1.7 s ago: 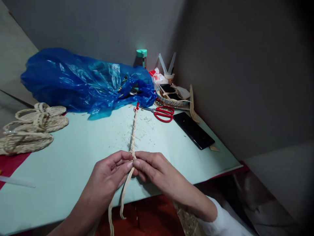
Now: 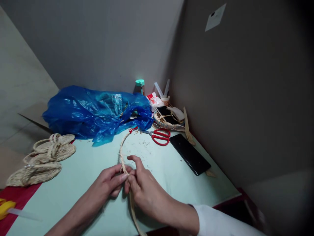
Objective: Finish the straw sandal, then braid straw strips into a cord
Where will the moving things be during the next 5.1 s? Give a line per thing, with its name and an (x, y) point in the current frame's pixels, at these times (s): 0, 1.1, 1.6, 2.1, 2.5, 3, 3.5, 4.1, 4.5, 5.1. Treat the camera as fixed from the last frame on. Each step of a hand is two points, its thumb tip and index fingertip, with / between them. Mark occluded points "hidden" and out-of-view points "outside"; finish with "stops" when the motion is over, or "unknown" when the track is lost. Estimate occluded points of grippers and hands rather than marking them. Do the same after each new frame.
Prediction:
braided straw cord: (124, 170) (120, 180) (108, 179) (93, 138) (131, 132) (135, 131) (134, 132) (135, 133) (138, 135) (137, 139)
left hand: (131, 172)/(135, 173) (116, 191)/(118, 200) (102, 184)/(107, 182) (102, 139)/(102, 134) (135, 134)/(134, 135) (137, 126)/(134, 124) (134, 134)/(137, 127) (136, 132)/(140, 130) (137, 136)/(141, 132) (136, 134)/(140, 136)
right hand: (128, 179)/(126, 160) (133, 132)/(135, 130) (135, 129)/(136, 129) (137, 132)/(136, 129) (140, 128)/(138, 129) (141, 128)/(139, 128) (136, 127)/(135, 127) (141, 128)/(137, 130) (140, 128)/(137, 128) (140, 131)/(139, 133)

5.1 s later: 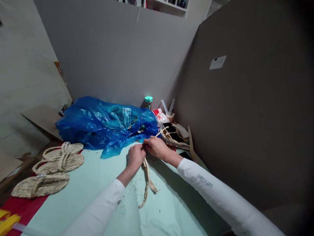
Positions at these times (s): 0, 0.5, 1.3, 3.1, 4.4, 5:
braided straw cord: (144, 153) (141, 151) (139, 153) (142, 153) (140, 146) (141, 148)
left hand: (143, 149)/(146, 150) (145, 145)/(143, 143) (139, 148)/(145, 148) (143, 145)/(146, 144) (143, 141)/(141, 142) (142, 142)/(143, 144)
right hand: (148, 146)/(146, 148) (144, 146)/(143, 147) (145, 148)/(144, 146) (138, 136)/(140, 135) (143, 140)/(142, 141) (142, 138)/(141, 139)

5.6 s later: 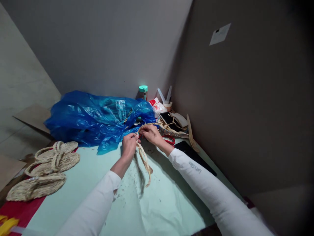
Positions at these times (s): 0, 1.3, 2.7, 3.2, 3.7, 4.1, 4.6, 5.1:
left hand: (139, 134)/(137, 132) (138, 132)/(138, 136) (140, 136)/(140, 138) unknown
right hand: (141, 132)/(138, 134) (139, 134)/(133, 133) (144, 134)/(146, 124) (143, 136)/(141, 125) (144, 134)/(142, 119) (144, 136)/(142, 123) (146, 136)/(144, 124) (146, 141)/(143, 127)

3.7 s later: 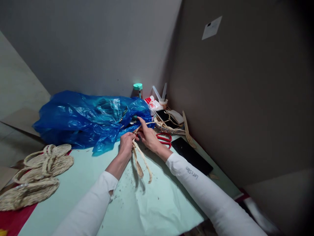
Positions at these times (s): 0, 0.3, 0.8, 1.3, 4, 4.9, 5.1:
right hand: (140, 133)/(137, 118) (141, 135)/(137, 122) (143, 135)/(139, 123) (143, 140)/(139, 126) (139, 135)/(131, 129) (139, 134)/(134, 133) (140, 137)/(136, 132)

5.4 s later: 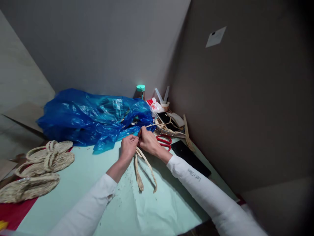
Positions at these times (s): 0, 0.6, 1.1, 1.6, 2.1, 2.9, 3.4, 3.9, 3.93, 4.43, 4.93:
left hand: (139, 138)/(139, 142) (143, 139)/(142, 138) (144, 144)/(144, 140) (144, 148)/(141, 151) (142, 151)/(140, 155) (141, 151)/(141, 153) (140, 158)/(142, 162) (140, 147)/(139, 147) (142, 148)/(140, 147) (144, 151)/(141, 155) (141, 152)/(141, 153)
right hand: (141, 141)/(140, 135) (139, 144)/(139, 145) (140, 149)/(139, 146) (144, 148)/(144, 154) (140, 153)/(139, 155) (139, 148)/(143, 157) (140, 150)/(139, 156) (140, 150)/(142, 155) (139, 150)/(142, 155) (145, 154)/(145, 156) (139, 156)/(142, 158)

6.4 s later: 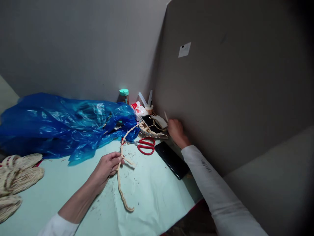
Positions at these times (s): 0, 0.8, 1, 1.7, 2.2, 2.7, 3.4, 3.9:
flat straw strip: (169, 124) (130, 168) (129, 169) (129, 170) (128, 173) (128, 175) (138, 175) hidden
right hand: (169, 124)/(167, 126) (125, 151)/(128, 156) (125, 153)/(126, 157) (127, 155)/(128, 160) (126, 160)/(128, 161) (128, 160)/(128, 162) (135, 152)/(140, 156) unknown

